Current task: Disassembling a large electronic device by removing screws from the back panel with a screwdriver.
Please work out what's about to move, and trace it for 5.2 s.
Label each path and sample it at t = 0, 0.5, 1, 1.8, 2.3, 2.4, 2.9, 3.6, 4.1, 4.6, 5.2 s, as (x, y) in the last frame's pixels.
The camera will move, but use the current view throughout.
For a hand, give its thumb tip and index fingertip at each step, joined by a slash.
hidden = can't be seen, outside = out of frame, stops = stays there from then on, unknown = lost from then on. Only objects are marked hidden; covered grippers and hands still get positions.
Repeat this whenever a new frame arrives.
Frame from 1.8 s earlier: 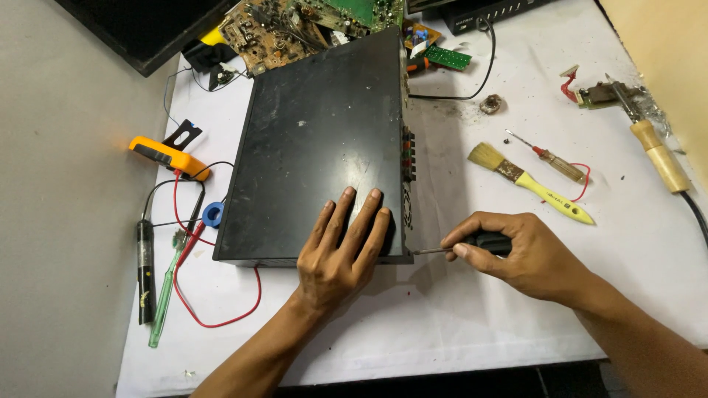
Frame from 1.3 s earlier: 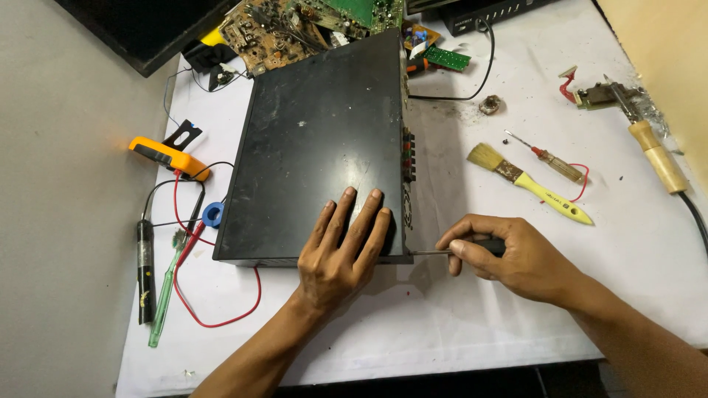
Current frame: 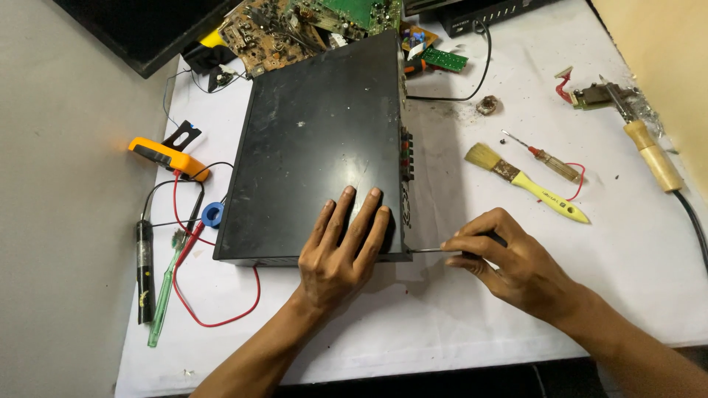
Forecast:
right hand: (454, 260)/(443, 242) (448, 260)/(448, 231) (451, 267)/(456, 226) (451, 274)/(457, 224) (459, 250)/(460, 241) (459, 256)/(461, 246) (453, 260)/(454, 248) (454, 255)/(461, 241) (459, 259)/(464, 246) (452, 264)/(455, 237) (453, 261)/(451, 246)

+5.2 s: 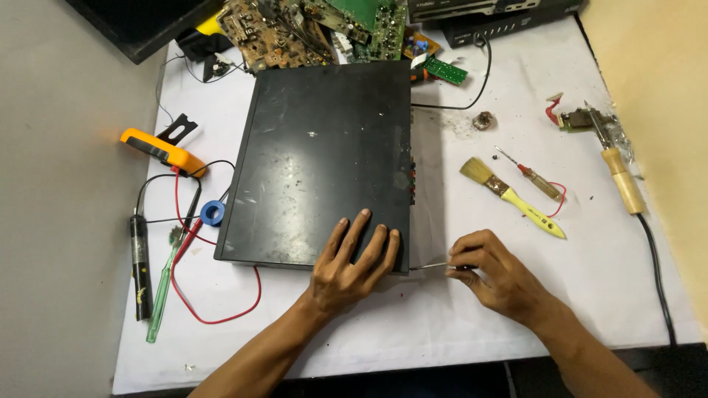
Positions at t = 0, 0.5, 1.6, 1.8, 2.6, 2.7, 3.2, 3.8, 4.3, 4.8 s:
black-handled screwdriver: (456, 264) (457, 264) (435, 281) (436, 282) (472, 240) (489, 231) (463, 250) stops
small dark screw: hidden hidden hidden hidden (460, 221) (480, 214) (491, 205) stops
left hand: (389, 236)/(397, 234) (387, 241)/(397, 231) (386, 235)/(401, 230) (386, 235)/(400, 230) (386, 234)/(401, 230) (389, 234)/(401, 231) (392, 247)/(419, 225) (395, 262)/(433, 228) (241, 38)/(218, 40) (265, 57)/(236, 46)
right hand: (449, 272)/(447, 259) (442, 274)/(441, 260) (417, 274)/(422, 268) (422, 268)/(425, 270) (469, 216)/(475, 223) (491, 208)/(495, 218) (449, 259)/(442, 225) (452, 254)/(458, 231) (453, 252)/(461, 240) (447, 249)/(458, 245)

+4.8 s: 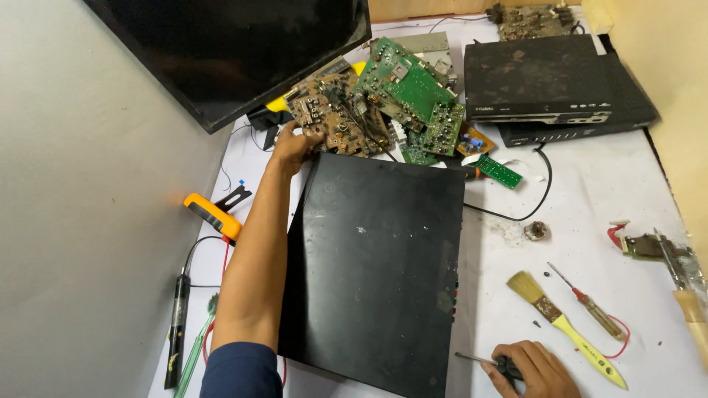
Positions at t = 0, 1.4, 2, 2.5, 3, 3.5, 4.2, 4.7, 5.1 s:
black-handled screwdriver: (499, 365) (498, 362) (498, 364) (499, 365) (498, 361) (497, 363) (496, 299) (503, 276) (502, 276)
large brown circuit board: (334, 114) (315, 48) (313, 32) (409, 53) (408, 66) (409, 74) stops
left hand: (323, 137)/(298, 122) (271, 33)/(266, 15) (249, 25)/(229, 26) (372, 51)/(367, 44) (374, 78)/(363, 61) (428, 151)/(436, 155) outside/(466, 386) (458, 256)/(464, 250) (470, 260)/(460, 260)
right hand: (483, 364)/(495, 360) (481, 365)/(494, 360) (485, 361)/(494, 360) (483, 364)/(496, 366) (485, 358)/(495, 358) (482, 365)/(492, 360) (488, 299)/(483, 298) (493, 268)/(487, 265) (490, 268)/(484, 266)

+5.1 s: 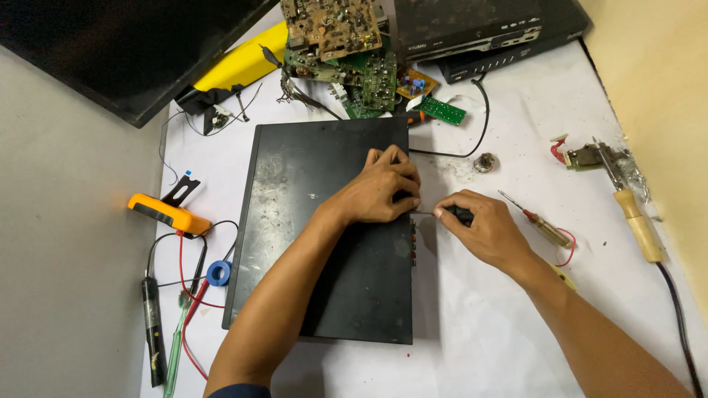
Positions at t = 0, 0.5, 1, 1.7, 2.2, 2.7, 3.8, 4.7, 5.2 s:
right hand: (438, 207)/(435, 207) (439, 208)/(436, 208) (438, 205)/(433, 223) (445, 194)/(432, 208) (444, 202)/(445, 217) (438, 207)/(441, 210) (443, 208)/(445, 213) (439, 217)/(443, 211) (434, 218)/(444, 204)

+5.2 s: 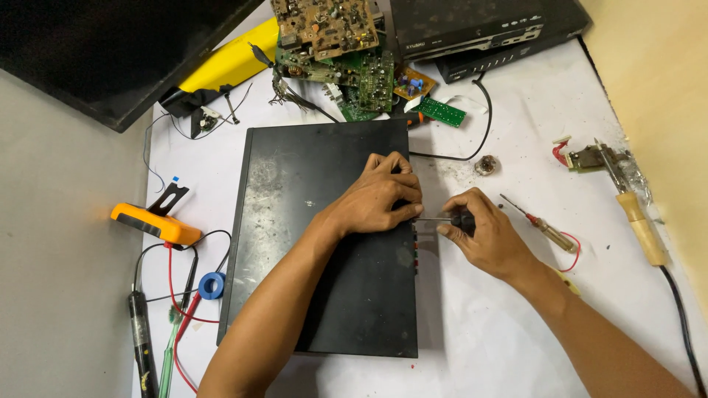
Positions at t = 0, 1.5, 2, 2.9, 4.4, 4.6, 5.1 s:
left hand: (423, 209)/(406, 217) (410, 210)/(404, 216) (406, 209)/(406, 216) stops
right hand: (437, 225)/(448, 209) (437, 228)/(439, 215) (446, 214)/(453, 220) (440, 212)/(447, 217) (452, 208)/(453, 220) (446, 218)/(449, 214) (443, 221)/(447, 211)

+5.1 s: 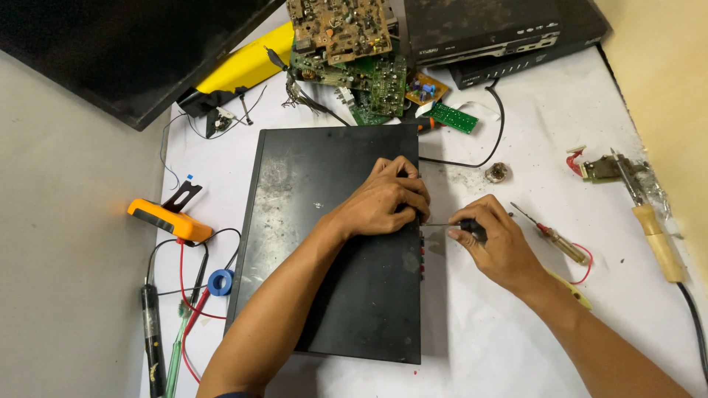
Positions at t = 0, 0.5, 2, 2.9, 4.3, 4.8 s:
left hand: (413, 212)/(424, 223) (416, 214)/(423, 222) (435, 225)/(418, 222) (430, 207)/(421, 214) (421, 228)/(420, 223) (420, 229)/(418, 224)
right hand: (450, 229)/(454, 219) (446, 234)/(452, 217) (449, 233)/(446, 213) (442, 238)/(450, 216) (447, 244)/(458, 214) (452, 228)/(454, 221)

